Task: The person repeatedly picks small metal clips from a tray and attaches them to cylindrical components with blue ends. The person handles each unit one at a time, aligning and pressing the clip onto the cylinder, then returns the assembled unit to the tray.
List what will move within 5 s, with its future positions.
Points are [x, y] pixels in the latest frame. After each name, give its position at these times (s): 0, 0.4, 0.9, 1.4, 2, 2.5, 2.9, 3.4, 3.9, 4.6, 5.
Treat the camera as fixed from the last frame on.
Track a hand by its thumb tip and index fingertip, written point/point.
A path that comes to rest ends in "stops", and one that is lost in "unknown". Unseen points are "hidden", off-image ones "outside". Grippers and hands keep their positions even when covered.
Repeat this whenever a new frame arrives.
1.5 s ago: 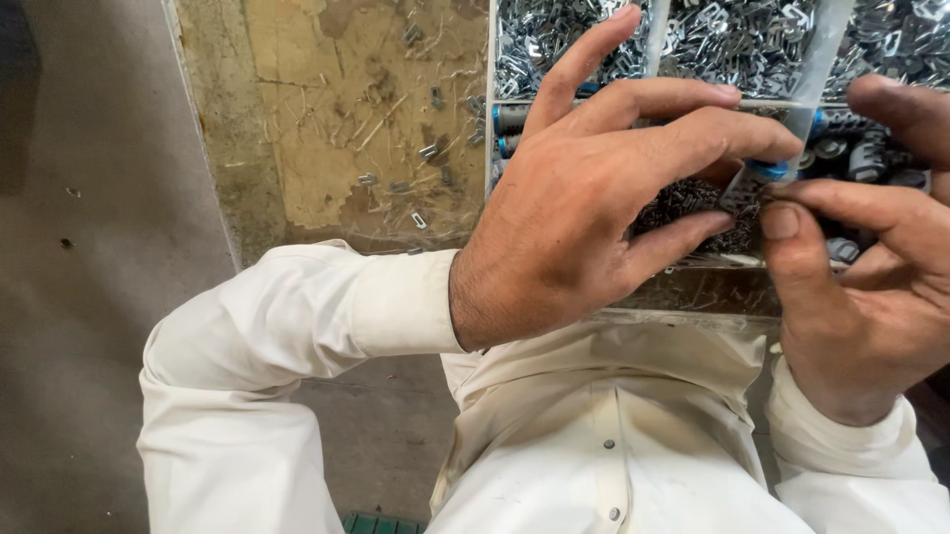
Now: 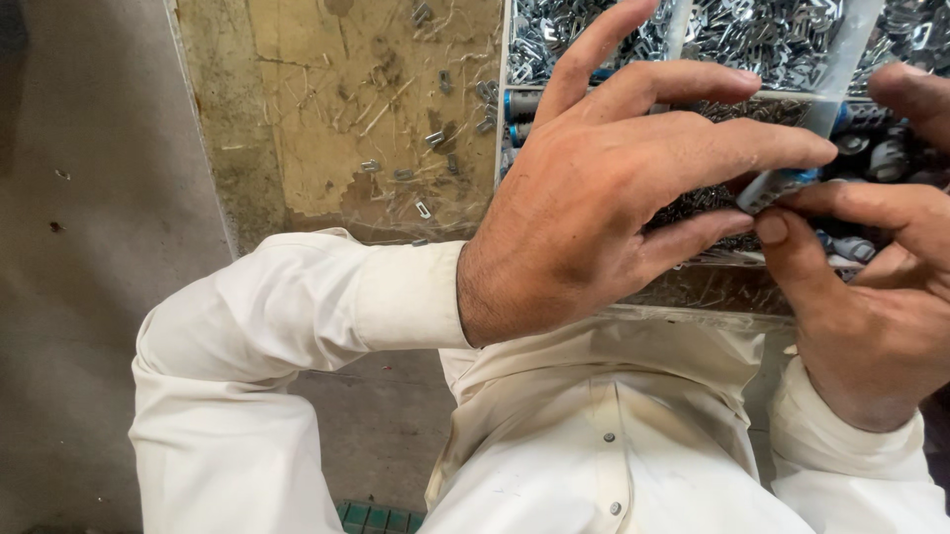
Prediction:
grey slotted cylinder with blue end: [775, 187] [780, 194] [783, 184] [774, 206] [783, 180] [782, 195] [783, 199] [789, 206] [835, 228] [732, 500] [675, 466]
left hand: [742, 224]/[821, 148] [746, 226]/[829, 153] [740, 234]/[811, 155] [746, 244]/[807, 164] [750, 233]/[812, 144] [764, 249]/[812, 158] [757, 247]/[813, 158] [756, 247]/[830, 159] [785, 259]/[890, 181] [716, 520]/[739, 477] [671, 493]/[683, 440]
right hand: [759, 225]/[797, 212] [760, 226]/[795, 209] [797, 201]/[823, 181] [808, 200]/[822, 198] [804, 208]/[819, 196] [797, 215]/[812, 218] [797, 224]/[813, 215] [793, 216]/[813, 206] [902, 266]/[872, 225] outside outside

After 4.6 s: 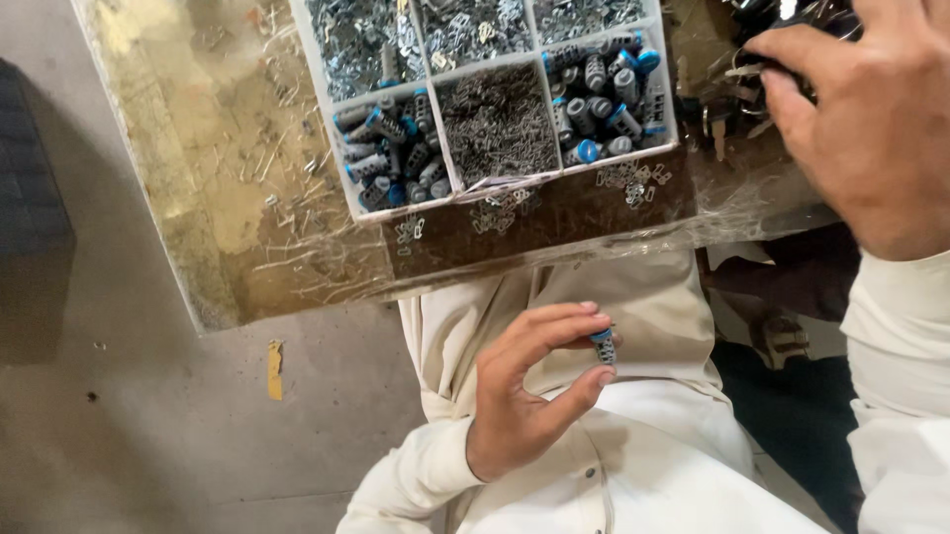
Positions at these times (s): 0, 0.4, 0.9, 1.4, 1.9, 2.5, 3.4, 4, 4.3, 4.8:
grey slotted cylinder with blue end: [604, 346] [580, 361] [584, 347] [545, 317] [441, 300] [442, 294] [489, 296] [477, 298] [456, 297] [490, 296]
black-headed keys on a ring: hidden hidden [669, 89] [683, 115] stops
small flat metal clip: hidden hidden hidden hidden hidden hidden [438, 253] [438, 253] [460, 270] [498, 298]
left hand: [604, 374]/[596, 319] [586, 388]/[578, 334] [590, 377]/[580, 321] [552, 341]/[539, 289] [456, 320]/[432, 280] [456, 316]/[433, 274] [497, 323]/[477, 270] [487, 326]/[465, 275] [471, 321]/[446, 278] [500, 325]/[480, 273]
right hand: [797, 105]/[787, 66] [784, 101]/[772, 72] [649, 126]/[645, 99] [660, 225]/[666, 192] [460, 262]/[430, 236] [478, 260]/[447, 233] [513, 294]/[519, 279] [491, 283]/[475, 262] [483, 274]/[478, 261] [519, 297]/[521, 284]

